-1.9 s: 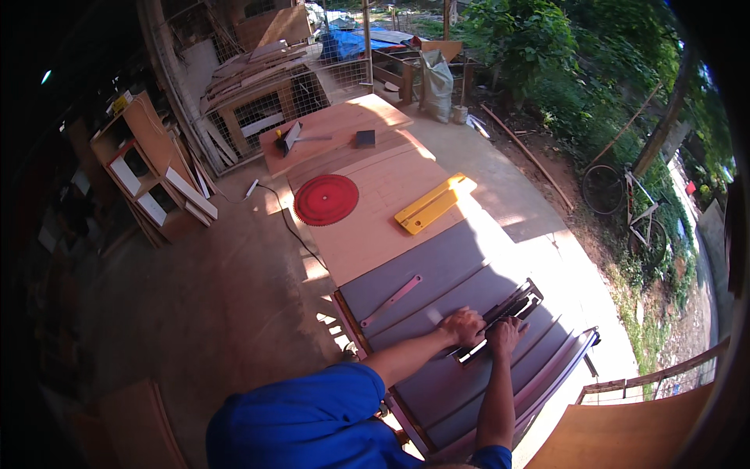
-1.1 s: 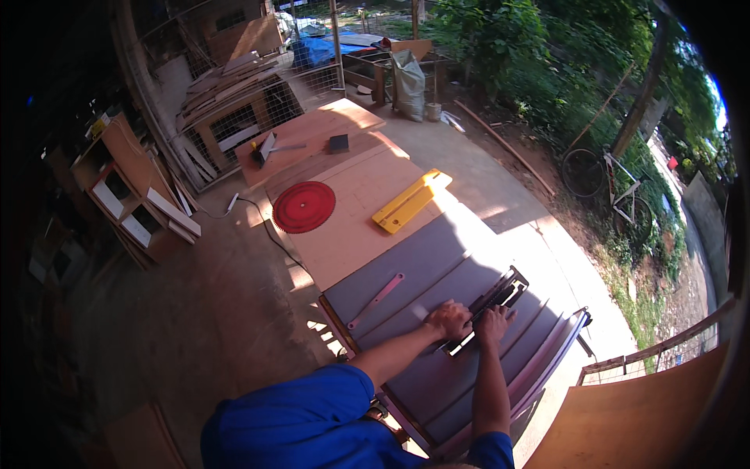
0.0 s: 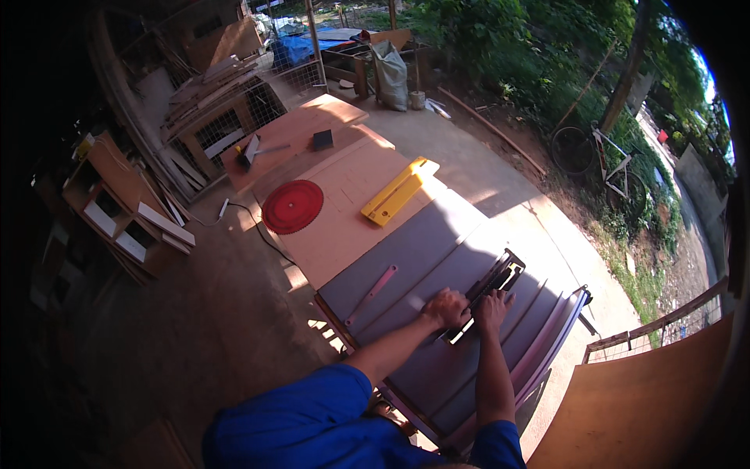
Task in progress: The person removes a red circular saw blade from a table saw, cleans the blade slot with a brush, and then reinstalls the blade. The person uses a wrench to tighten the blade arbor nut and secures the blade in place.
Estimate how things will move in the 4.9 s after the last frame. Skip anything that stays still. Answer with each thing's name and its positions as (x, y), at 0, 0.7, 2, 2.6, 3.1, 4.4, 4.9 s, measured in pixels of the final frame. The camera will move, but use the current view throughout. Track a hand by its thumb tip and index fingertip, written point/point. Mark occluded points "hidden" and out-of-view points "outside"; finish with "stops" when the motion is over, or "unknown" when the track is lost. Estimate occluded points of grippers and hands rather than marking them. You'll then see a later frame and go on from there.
red saw blade with grey rim: (483, 287) (483, 294) (488, 289) (503, 308) (436, 279) (342, 170) (356, 169)
flat pink ring wrench: (442, 334) (442, 334) (444, 339) (435, 366) (376, 338) (375, 301) (368, 298)
left hand: (468, 312)/(462, 308) (469, 312)/(462, 308) (473, 313)/(467, 312) (487, 343)/(479, 336) (436, 306)/(431, 305) (325, 149)/(331, 153) (354, 183)/(354, 190)
right hand: (482, 302)/(482, 300) (489, 301)/(492, 295) (486, 298)/(484, 302) (507, 324)/(503, 316) (453, 289)/(447, 277) (415, 262)/(416, 265) (396, 261)/(402, 263)

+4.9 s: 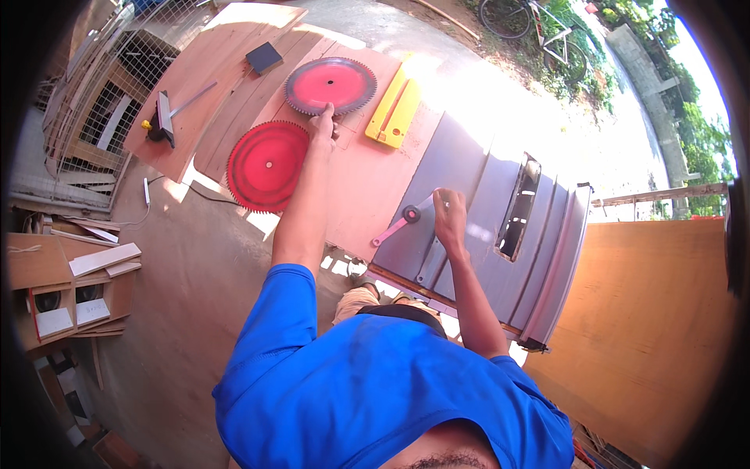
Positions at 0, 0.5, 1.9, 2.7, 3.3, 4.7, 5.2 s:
red saw blade with dark rings: (270, 165) (270, 167) (328, 216) (519, 237) (536, 219) (519, 200) (514, 198)
small dark arbor nut: hidden hidden (469, 256) (481, 287) stops
left hand: (331, 103)/(334, 112) (242, 168)/(240, 179) (293, 267)/(292, 252) (490, 262)/(485, 241) (523, 224)/(520, 206) (500, 214)/(495, 204) (501, 216)/(495, 208)
right hand: (437, 195)/(440, 193) (418, 209)/(421, 201) (460, 262)/(462, 255) (501, 277)/(504, 267) (516, 247)/(511, 238) (523, 221)/(493, 209) (515, 217)/(482, 205)

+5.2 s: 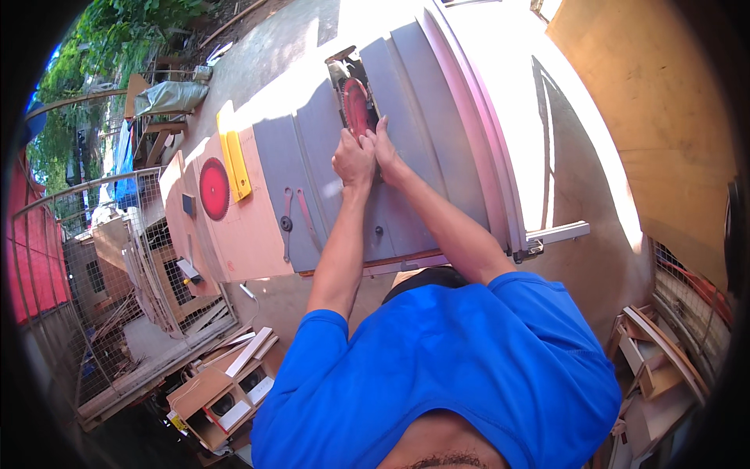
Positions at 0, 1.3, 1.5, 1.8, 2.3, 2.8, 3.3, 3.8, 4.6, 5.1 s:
red saw blade with dark rings: (355, 109) (351, 109) (365, 96) (361, 99) (369, 95) (368, 101) (373, 102) (362, 111) (355, 115) (354, 113)
round dark flange washer: (286, 223) (286, 223) (286, 223) (286, 223) (286, 223) (286, 223) (289, 216) (279, 218) (412, 154) (402, 138)
left hand: (363, 136)/(352, 137) (367, 142)/(361, 148) (372, 139)/(370, 147) (377, 140)/(375, 146) (387, 135)/(385, 137) (385, 130)/(386, 133) (392, 131)/(389, 137) (375, 138)/(369, 147) (363, 139)/(358, 150) (364, 138)/(360, 150)
right hand: (385, 117)/(368, 130) (371, 102)/(366, 113) (378, 96)/(369, 111) (375, 92)/(368, 111) (382, 85)/(382, 94) (371, 97)/(370, 108) (296, 211)/(287, 196) (282, 220)/(275, 208) (422, 146)/(412, 155) (410, 134)/(410, 138)

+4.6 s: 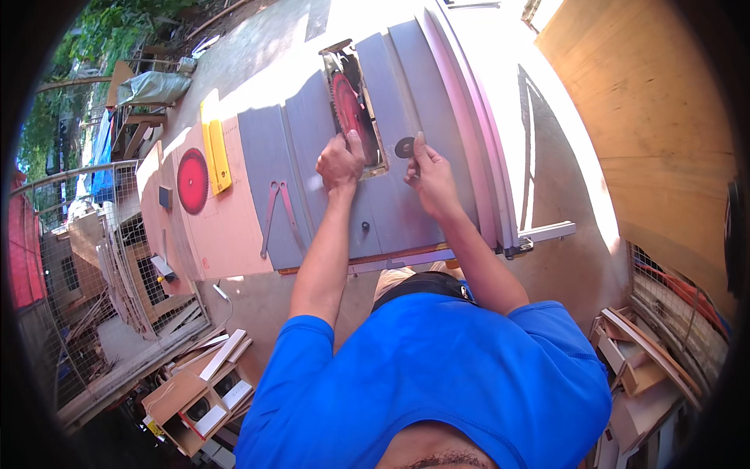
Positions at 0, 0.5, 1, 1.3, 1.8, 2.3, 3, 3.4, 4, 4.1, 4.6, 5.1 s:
round dark flange washer: (405, 148) (395, 132) (376, 119) (359, 110) (360, 107) (361, 116) (363, 122) (352, 127) (357, 118) (364, 117) (379, 107) (361, 97)
right hand: (415, 141)/(404, 150) (403, 128)/(402, 132) (376, 118)/(377, 112) (363, 112)/(368, 103) (361, 113)/(365, 107) (358, 123)/(362, 109) (360, 124)/(364, 117) (352, 115)/(345, 120) (362, 110)/(365, 101) (372, 104)/(376, 98) (379, 102)/(384, 92) (367, 106)/(365, 96)

